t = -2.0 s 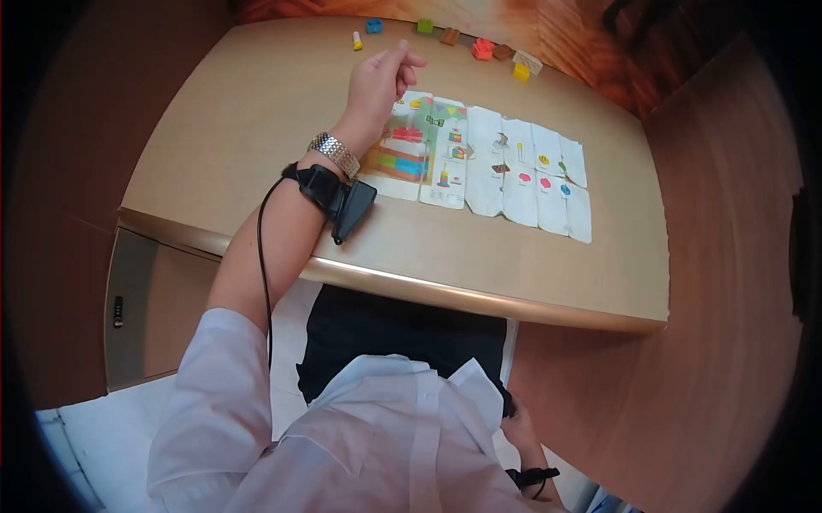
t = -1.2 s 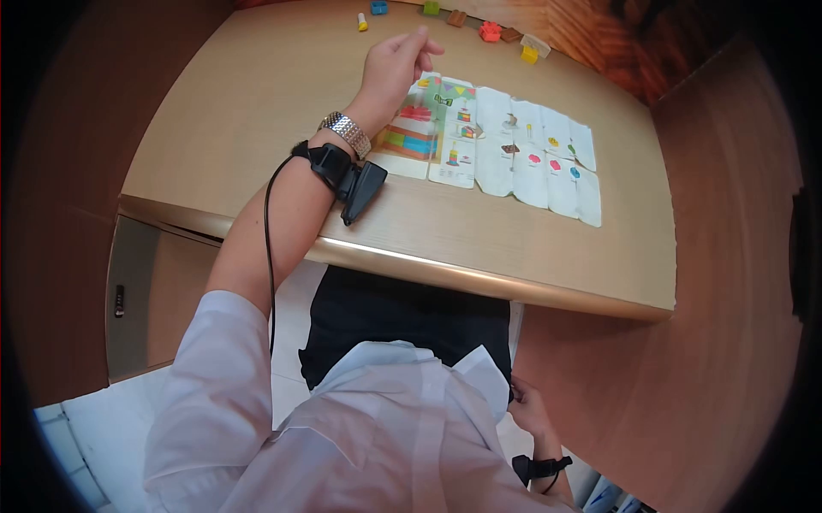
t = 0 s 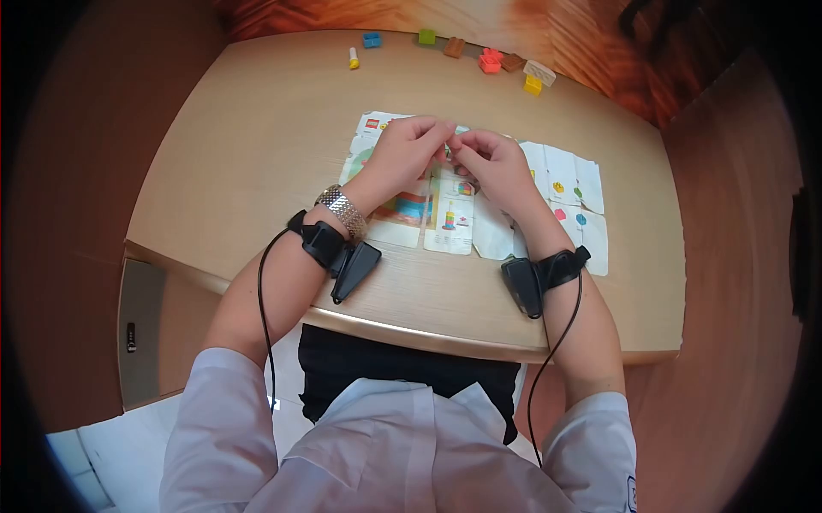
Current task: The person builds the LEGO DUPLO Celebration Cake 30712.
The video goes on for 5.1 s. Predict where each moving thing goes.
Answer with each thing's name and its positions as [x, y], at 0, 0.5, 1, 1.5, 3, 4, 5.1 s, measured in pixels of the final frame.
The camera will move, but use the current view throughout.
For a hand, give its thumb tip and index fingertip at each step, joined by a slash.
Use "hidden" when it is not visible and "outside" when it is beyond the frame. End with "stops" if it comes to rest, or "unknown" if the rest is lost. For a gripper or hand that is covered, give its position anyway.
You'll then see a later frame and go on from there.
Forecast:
left hand: [450, 120]/[456, 146] [458, 141]/[457, 150] [461, 150]/[457, 152] [461, 152]/[457, 151] [459, 148]/[459, 149] [411, 106]/[410, 112] [369, 112]/[373, 116]

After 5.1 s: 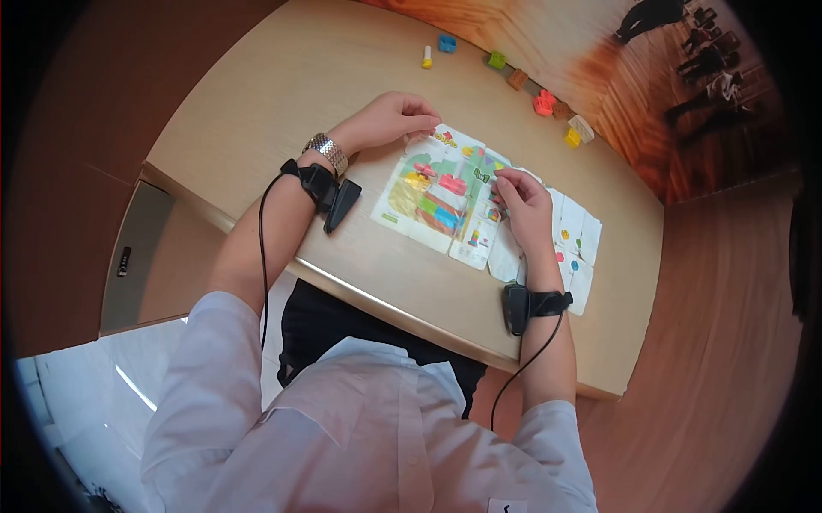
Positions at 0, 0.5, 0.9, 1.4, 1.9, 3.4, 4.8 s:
yellow square brick: [573, 137] [573, 137] [572, 137] [431, 233] [385, 255] stops
coral flower piece: [545, 99] [545, 99] [545, 99] [545, 99] [545, 99] [487, 164] [387, 246]
right hand: [499, 177]/[494, 171] [514, 158]/[511, 152] [570, 136]/[579, 124] [424, 239]/[428, 207] [384, 252]/[386, 216] [485, 154]/[482, 151] [374, 265]/[389, 247]

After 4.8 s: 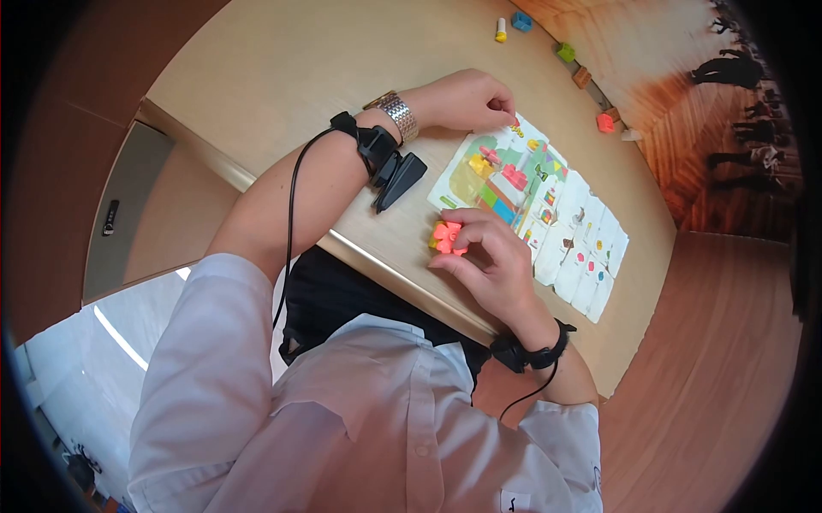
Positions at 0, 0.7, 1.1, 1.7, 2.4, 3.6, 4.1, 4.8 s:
yellow square brick: [435, 241] [435, 241] [442, 242] [441, 242] [440, 241] [421, 221] [425, 221] [430, 222]
coral flower piece: [448, 237] [451, 241] [458, 239] [459, 242] [459, 241] [437, 217] [413, 198] [408, 198]
right hand: [433, 258]/[456, 241] [438, 262]/[458, 242] [449, 257]/[466, 245] [449, 256]/[452, 221] [450, 257]/[453, 227] [435, 236]/[444, 196] [540, 194]/[543, 181] [558, 190]/[554, 186]

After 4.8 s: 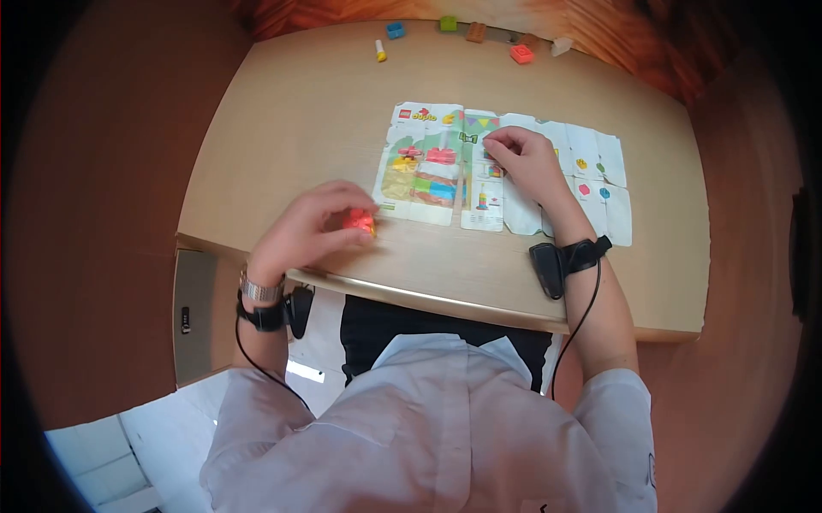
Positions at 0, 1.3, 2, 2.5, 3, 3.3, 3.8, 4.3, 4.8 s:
yellow square brick: [370, 231] [310, 206] stops
coral flower piece: [358, 222] [306, 192] stops
tan flat rectangular brick: [475, 32] [475, 32] [475, 33] [488, 132] [467, 256] [488, 256] [467, 255] stops
left hand: [367, 233]/[376, 211] [446, 126]/[445, 129] [442, 127]/[442, 131] [439, 117]/[439, 123] [443, 117]/[443, 121] [446, 122]/[447, 124] [447, 121]/[447, 125] [445, 124]/[445, 134] unknown
right hand: [487, 141]/[488, 140] [491, 134]/[490, 122] [445, 56]/[458, 33] [495, 132]/[475, 117] [461, 252]/[462, 234] [468, 264]/[475, 243] [463, 263]/[468, 252] [458, 113]/[458, 95] [430, 37]/[438, 13]

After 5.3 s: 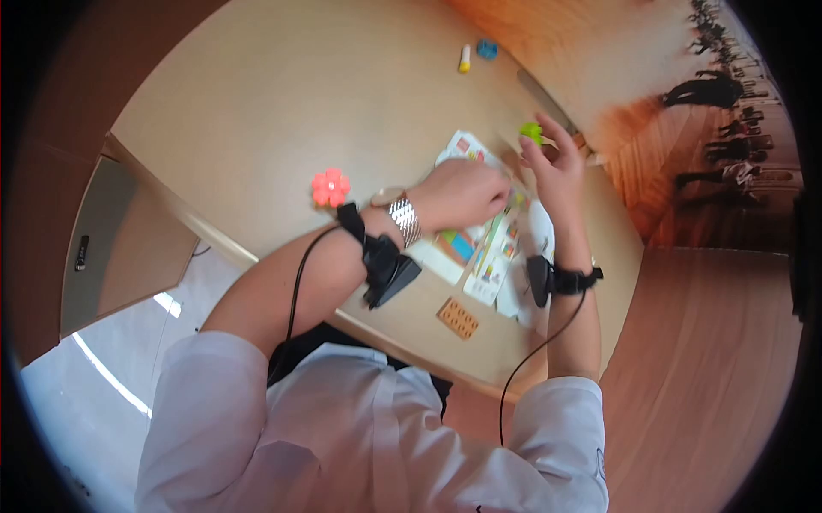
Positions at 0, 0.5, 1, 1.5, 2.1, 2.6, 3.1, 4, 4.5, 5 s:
lime green square brick: [532, 133] [463, 316] [452, 311] [452, 312] [452, 309] [452, 309] [452, 309] [443, 309] stops
left hand: [499, 199]/[490, 201] [500, 201]/[491, 203] [503, 201]/[493, 198] [502, 202]/[493, 200] [503, 203]/[493, 202] [503, 203]/[493, 200] [501, 205]/[492, 202] [504, 204]/[495, 199] [484, 212]/[487, 190] [488, 212]/[488, 189]
right hand: [523, 137]/[531, 119] [455, 324]/[468, 295] [447, 323]/[456, 294] [448, 321]/[455, 294] [473, 316]/[492, 283] [493, 281]/[499, 277] [497, 280]/[499, 279] [454, 334]/[466, 306] [501, 304]/[512, 278] [496, 306]/[511, 281]

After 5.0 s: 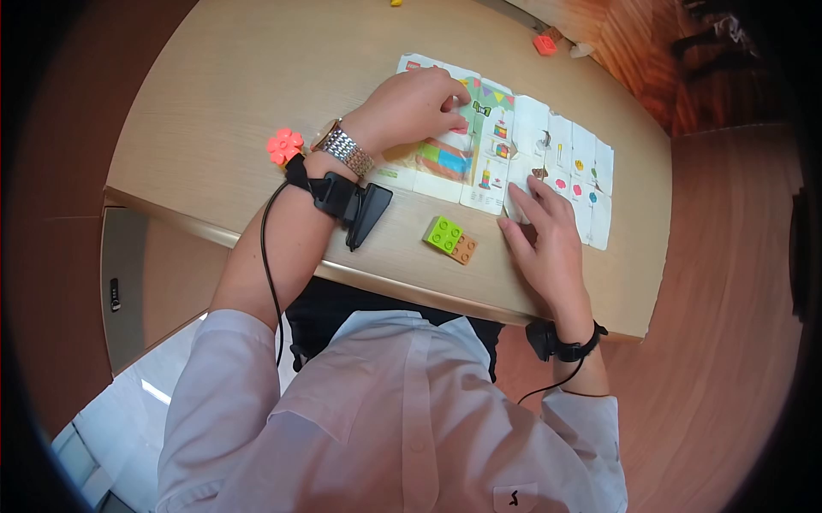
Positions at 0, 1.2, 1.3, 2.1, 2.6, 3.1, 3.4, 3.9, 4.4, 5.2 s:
tan flat rectangular brick: [462, 249] [475, 224] [475, 224] [474, 224] [474, 224] [474, 224] [474, 224] [474, 224] hidden hidden
lime green square brick: [443, 235] [454, 217] stops
blue square brick: outside outside outside outside outside outside [453, 12] [513, 145] [483, 224] [473, 223]
right hand: [507, 220]/[516, 187] [481, 240]/[483, 209] [481, 240]/[483, 208] [544, 94]/[552, 75] [504, 42]/[519, 3] outside [440, 21]/[440, 3] [506, 161]/[488, 112] [481, 236]/[482, 199] [459, 236]/[467, 196]

